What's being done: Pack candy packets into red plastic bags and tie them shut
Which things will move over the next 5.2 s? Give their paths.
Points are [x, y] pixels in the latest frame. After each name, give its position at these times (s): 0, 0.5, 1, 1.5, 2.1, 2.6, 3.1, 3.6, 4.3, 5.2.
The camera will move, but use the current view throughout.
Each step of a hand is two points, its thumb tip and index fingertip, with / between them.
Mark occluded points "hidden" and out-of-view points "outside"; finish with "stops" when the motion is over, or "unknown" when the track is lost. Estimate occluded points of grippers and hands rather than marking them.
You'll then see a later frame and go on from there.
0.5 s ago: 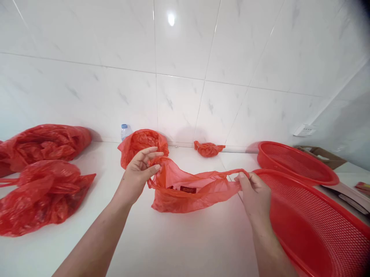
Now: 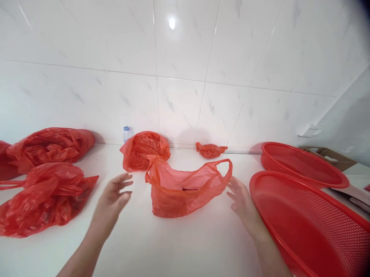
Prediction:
red plastic bag holding candy packets: [184, 194] [182, 197] [187, 183] [186, 192] [184, 191] [182, 196] [181, 203] [182, 203] stops
left hand: [131, 190]/[129, 175] [164, 185]/[168, 183] [171, 173]/[174, 174] [173, 177]/[173, 174] [168, 176]/[170, 175] [173, 176]/[172, 177] [185, 181]/[183, 183] [182, 179]/[187, 173] [181, 180]/[178, 182] [186, 187]/[182, 189]
right hand: [231, 199]/[233, 177] [205, 187]/[200, 183] [213, 174]/[207, 170] [205, 175]/[202, 175] [207, 169]/[199, 173] [204, 169]/[199, 179] [182, 181]/[180, 184] [187, 176]/[186, 181] [188, 189]/[185, 177] [193, 185]/[187, 180]

